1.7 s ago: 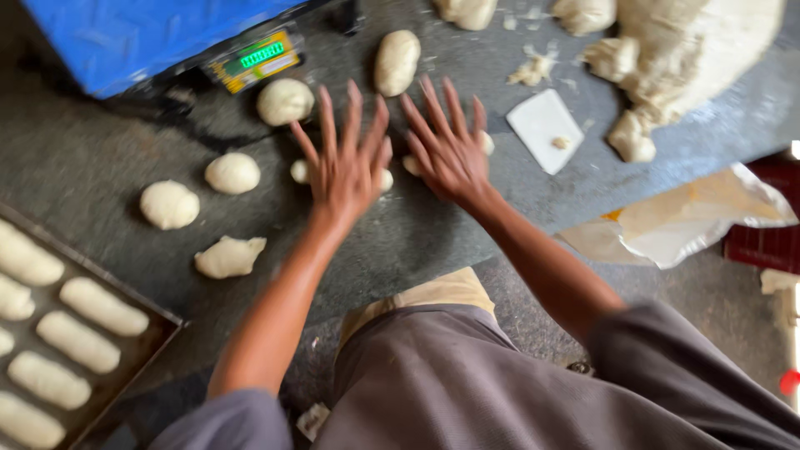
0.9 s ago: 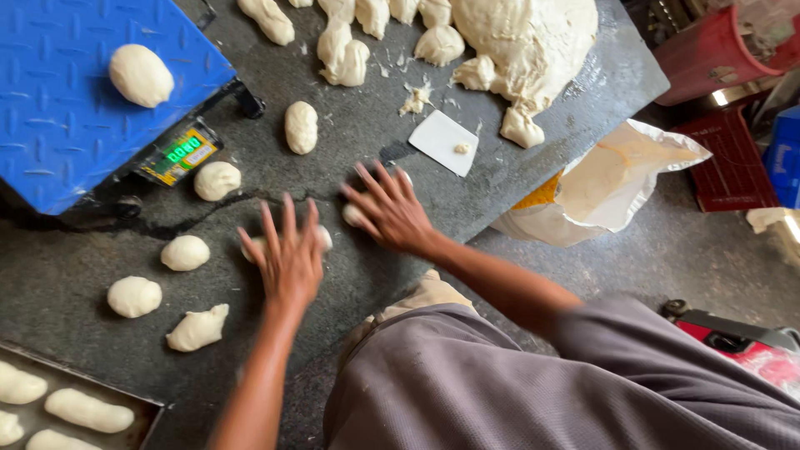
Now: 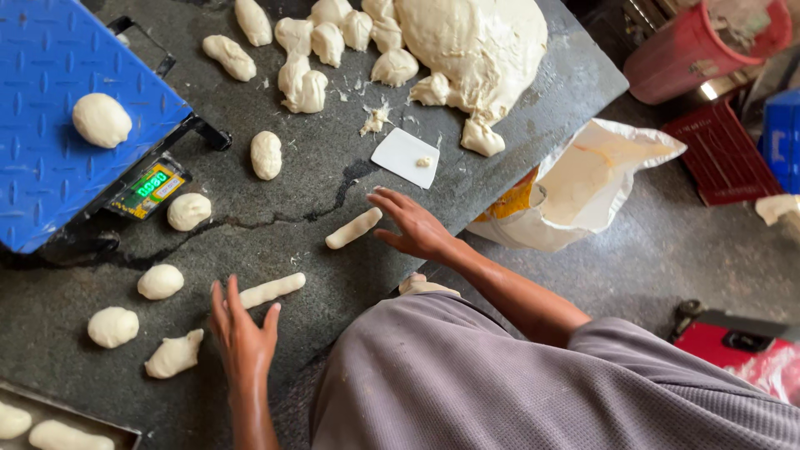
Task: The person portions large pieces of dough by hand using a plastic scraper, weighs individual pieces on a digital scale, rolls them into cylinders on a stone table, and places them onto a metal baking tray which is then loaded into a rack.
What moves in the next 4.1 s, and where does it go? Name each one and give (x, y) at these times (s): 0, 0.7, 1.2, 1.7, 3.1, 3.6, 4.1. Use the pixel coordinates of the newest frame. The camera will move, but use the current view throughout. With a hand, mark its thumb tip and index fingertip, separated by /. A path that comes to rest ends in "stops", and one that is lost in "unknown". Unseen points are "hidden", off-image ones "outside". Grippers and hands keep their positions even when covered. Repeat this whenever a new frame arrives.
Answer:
rolled dough cylinder: (270, 291) (198, 340) outside outside outside stops
rolled dough cylinder: (354, 228) (364, 217) (290, 282) (123, 447) outside stops
left hand: (274, 305)/(233, 279) (220, 339)/(192, 325) outside outside outside outside outside
right hand: (380, 236)/(370, 198) (372, 224)/(357, 209) (289, 288)/(265, 288) outside outside (116, 351)/(83, 328) outside/(113, 436)

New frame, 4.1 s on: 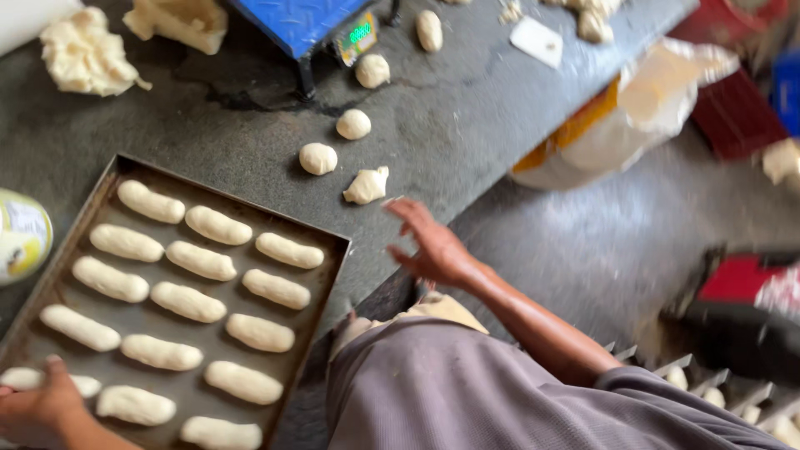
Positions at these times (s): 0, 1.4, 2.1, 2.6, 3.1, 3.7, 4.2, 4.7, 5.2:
rolled dough cylinder: (80, 328) (80, 328) (144, 227) (528, 196) (625, 241) (726, 358) hidden hidden hidden
rolled dough cylinder: (48, 381) (48, 381) (59, 240) (504, 165) (614, 207) (739, 339) hidden hidden hidden
metal baking tray of dough rolls: (175, 319) (199, 319) (202, 313) (459, 244) (531, 275) (618, 352) (570, 360) (559, 354) (582, 359)
left hand: (49, 356)/(0, 377) outside outside (381, 332)/(330, 348) (495, 284)/(460, 270) (705, 255)/(690, 244) (678, 290)/(660, 277) (636, 289)/(604, 308) (632, 331)/(608, 346)
right hand: (391, 252)/(384, 206) (285, 289)/(314, 276) (371, 278)/(381, 291) (596, 362)/(575, 363) (608, 401)/(585, 383) (577, 445)/(568, 422) (543, 402)/(534, 385) (538, 408)/(514, 386) (569, 422)/(556, 415)

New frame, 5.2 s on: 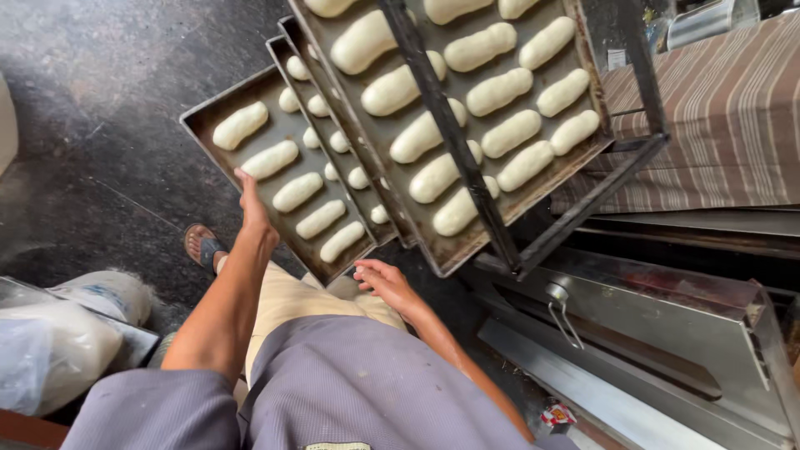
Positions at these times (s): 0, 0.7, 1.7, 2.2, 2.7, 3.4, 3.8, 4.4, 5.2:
metal baking tray of dough rolls: (294, 169) (312, 153) hidden hidden hidden hidden hidden hidden hidden
empty metal baking tray: hidden (285, 148) (284, 180) (231, 247) outside outside outside outside outside
left hand: (242, 171)/(270, 170) (296, 155)/(323, 161) (251, 205)/(247, 206) (178, 256)/(165, 273) outside outside outside outside outside
right hand: (367, 273)/(361, 267) (383, 288)/(379, 287) (331, 252)/(327, 251) (346, 238)/(337, 239) (140, 371)/(124, 346) outside/(0, 423) (85, 445)/(93, 436) outside outside

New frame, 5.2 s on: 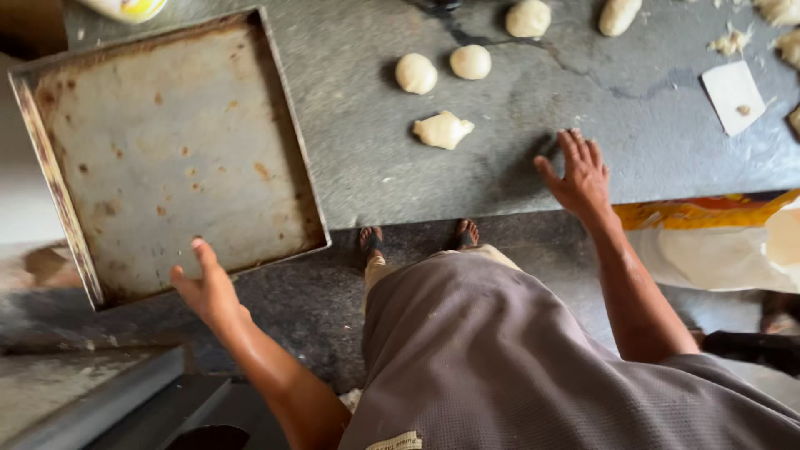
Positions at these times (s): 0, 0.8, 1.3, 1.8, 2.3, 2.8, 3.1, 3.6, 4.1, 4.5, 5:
empty metal baking tray: (172, 156) (284, 138) stops
round dough ball: (416, 72) (416, 72) (408, 74) (454, 95) (436, 84) stops
small smooth dough ball: (470, 61) (470, 61) (470, 61) (470, 61) (470, 61) (470, 61) (470, 61) (470, 61) (460, 57) (594, 70) (659, 133)
left hand: (201, 246)/(176, 271) (428, 96)/(397, 68) (431, 87)/(409, 50) (492, 86)/(489, 77) (455, 98)/(439, 94) (396, 127)/(386, 122) (391, 125)/(383, 123) (412, 121)/(391, 113) (454, 129)/(416, 115) (456, 126)/(423, 111) (517, 9)/outside
right hand: (531, 165)/(555, 133) (547, 153)/(577, 122) (548, 153)/(576, 122) (579, 135)/(585, 97) (593, 130)/(598, 93) (575, 127)/(581, 98) (569, 108)/(576, 74) (562, 102)/(574, 66) (456, 81)/(434, 63) (598, 61)/(590, 47) (679, 112)/(668, 104)

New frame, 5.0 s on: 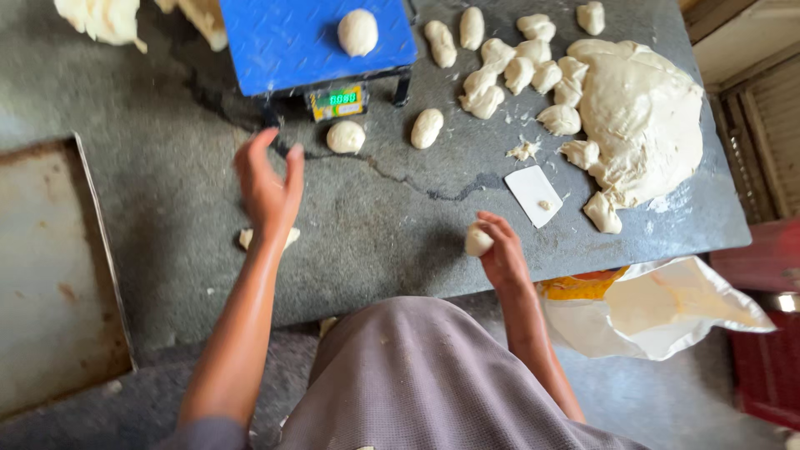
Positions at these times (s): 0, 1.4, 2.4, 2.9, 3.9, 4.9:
small smooth dough ball: (479, 239) (420, 222) (368, 56) (368, 56) (368, 56) (369, 43)
plump oval dough ball: (358, 31) (376, 215) (203, 278) (204, 275) (203, 276) (196, 275)
left hand: (298, 152)/(272, 134) (391, 210)/(382, 199) (209, 266)/(202, 270) (214, 268)/(202, 268) (210, 270)/(199, 269) (207, 265)/(198, 267)
right hand: (487, 223)/(482, 213) (401, 228)/(403, 218) (449, 77)/(487, 59) (600, 177)/(611, 171) (432, 62)/(469, 13) (367, 54)/(383, 18)

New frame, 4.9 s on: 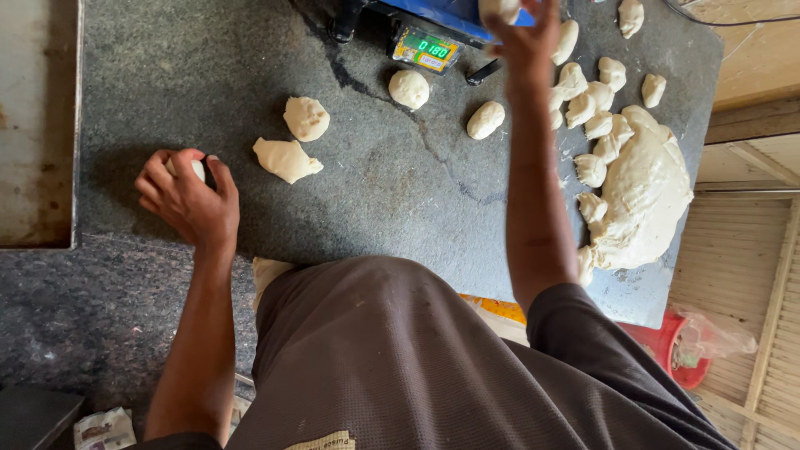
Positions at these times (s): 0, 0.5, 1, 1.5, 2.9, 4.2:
plump oval dough ball: (191, 170) (194, 172) (196, 173) (271, 168) (215, 170) (224, 157)
left hand: (210, 163)/(198, 161) (207, 162)/(198, 162) (215, 162)/(200, 160) (290, 173)/(266, 140) (248, 170)/(208, 144) (251, 145)/(199, 110)
right hand: (486, 20)/outside (497, 42)/(548, 31) (405, 163)/(409, 155) (397, 197)/(401, 168) (603, 116)/(621, 28) (487, 11)/outside

